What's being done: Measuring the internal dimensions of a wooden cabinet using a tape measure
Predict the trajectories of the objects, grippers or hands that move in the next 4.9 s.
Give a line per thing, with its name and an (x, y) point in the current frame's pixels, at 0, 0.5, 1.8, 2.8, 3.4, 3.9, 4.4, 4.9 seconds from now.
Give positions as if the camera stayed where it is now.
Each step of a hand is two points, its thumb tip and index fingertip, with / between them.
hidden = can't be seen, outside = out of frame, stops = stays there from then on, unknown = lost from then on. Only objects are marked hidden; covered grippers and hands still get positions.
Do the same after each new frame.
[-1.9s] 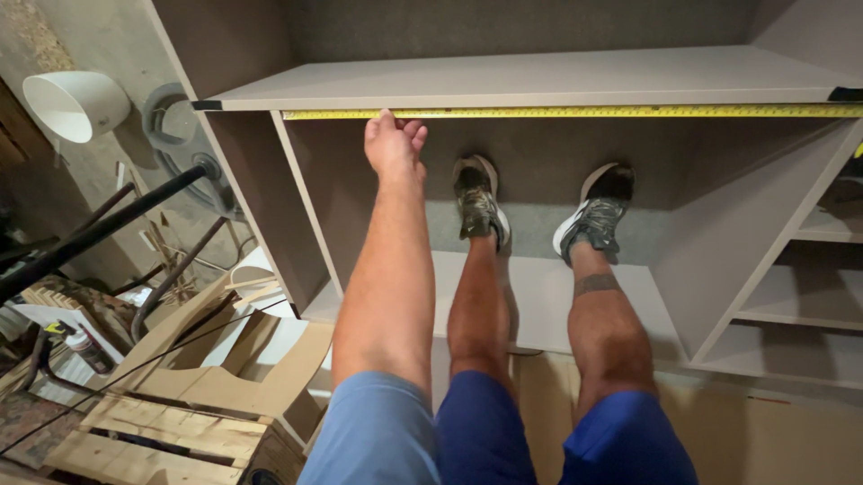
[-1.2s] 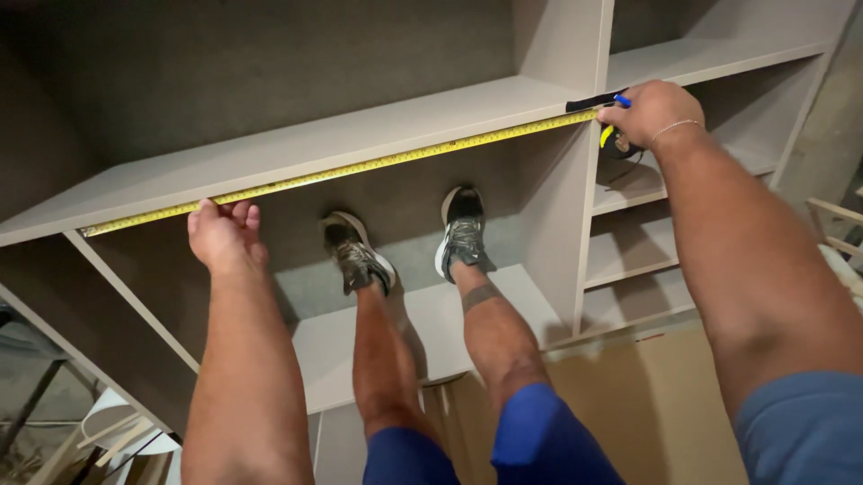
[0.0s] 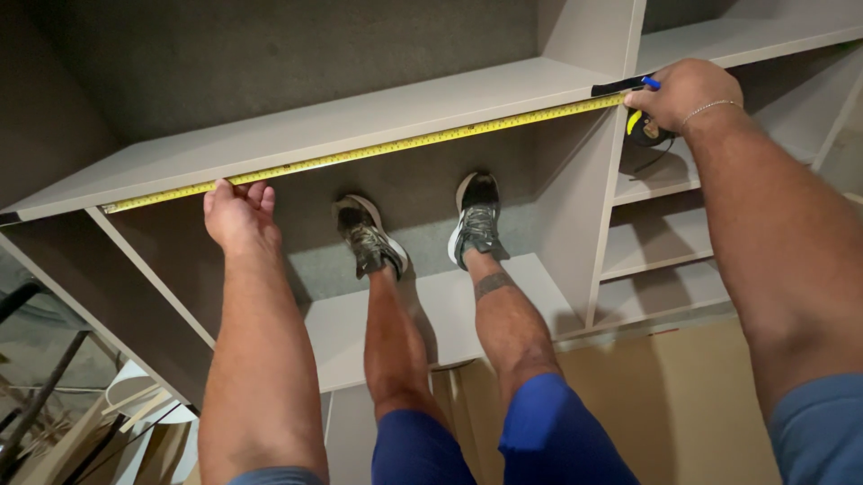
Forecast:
left hand: (222, 186)/(229, 188) (223, 184)/(227, 187) (223, 185)/(232, 185) (285, 172)/(290, 174) (341, 159)/(344, 162) (354, 158)/(355, 163) stops

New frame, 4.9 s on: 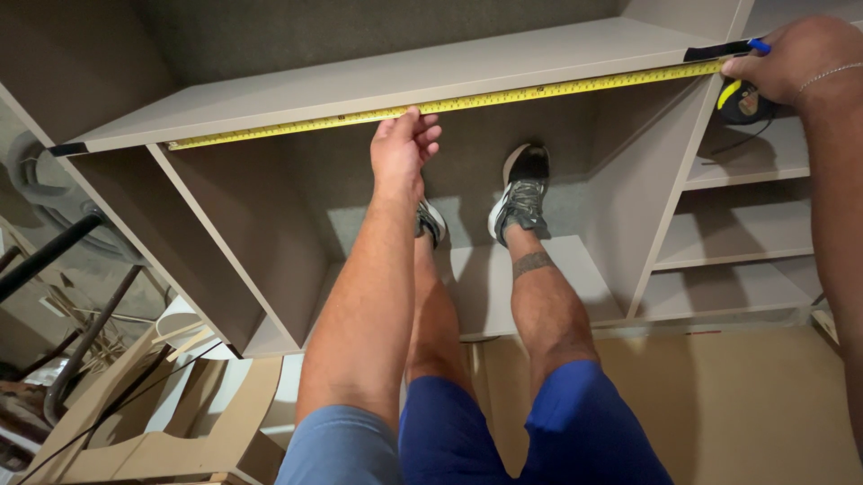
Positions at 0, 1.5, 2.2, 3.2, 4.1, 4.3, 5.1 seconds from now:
yellow and black tape measure: (742, 100) (688, 246) (680, 243) stops
left hand: (413, 110)/(413, 114) (439, 236)/(440, 239) (436, 240)/(437, 242) (435, 243)/(439, 241) (424, 235)/(428, 236) stops
right hand: (721, 65)/(771, 73) (677, 227)/(691, 232) (670, 221)/(683, 234) (670, 220)/(688, 233) (672, 227)/(685, 226) (669, 222)/(682, 229) (675, 227)/(688, 228)

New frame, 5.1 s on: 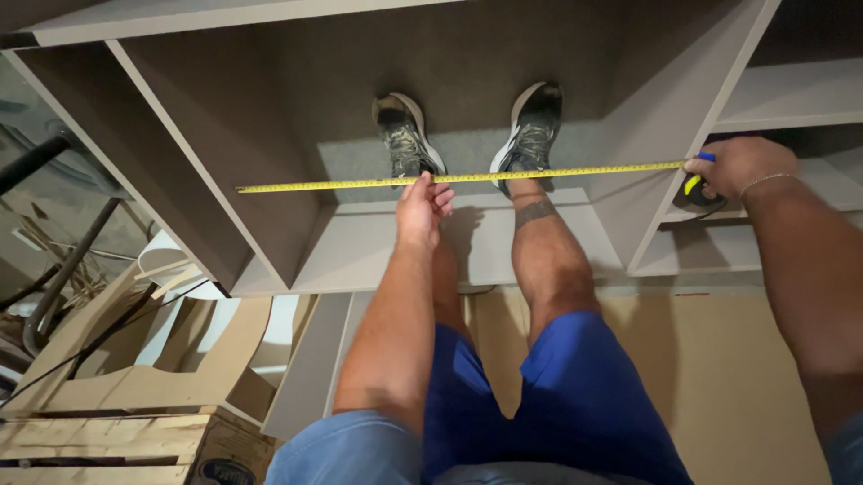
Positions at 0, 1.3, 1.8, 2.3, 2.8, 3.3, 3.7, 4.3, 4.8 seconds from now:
left hand: (426, 174)/(432, 181) (457, 212)/(424, 181) (476, 187)/(462, 158) (491, 172)/(486, 152) (498, 178)/(489, 154) (441, 171)/(446, 171) (406, 166)/(396, 150) (395, 184)/(396, 187) (407, 187)/(410, 189)
right hand: (694, 176)/(707, 179) (688, 170)/(701, 185) (685, 166)/(703, 184) (687, 163)/(703, 175) (687, 181)/(696, 183) (689, 182)/(699, 179) (680, 165)/(698, 180) (696, 186)/(698, 178) (684, 173)/(698, 178)

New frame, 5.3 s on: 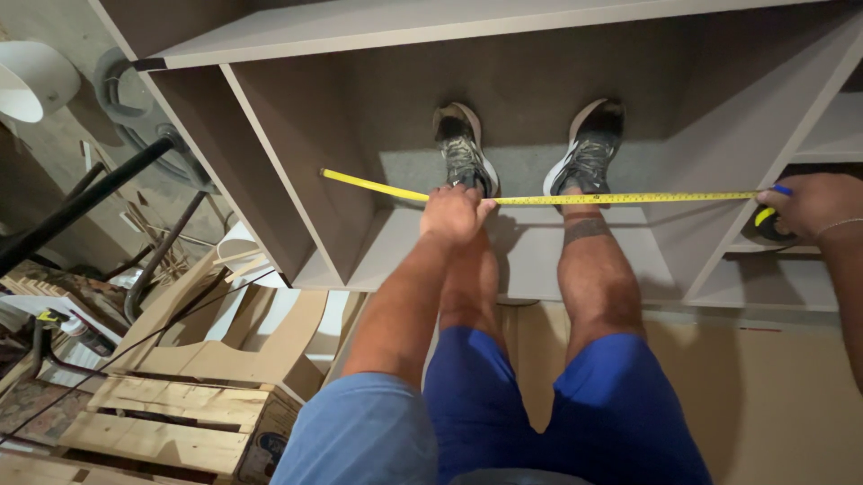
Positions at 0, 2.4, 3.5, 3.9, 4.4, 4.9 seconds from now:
left hand: (493, 201)/(476, 204) (474, 199)/(471, 198) (480, 197)/(485, 193) (470, 199)/(476, 194) (477, 200)/(485, 194) (485, 201)/(489, 195)
right hand: (770, 218)/(778, 207) (761, 190)/(780, 217) stops

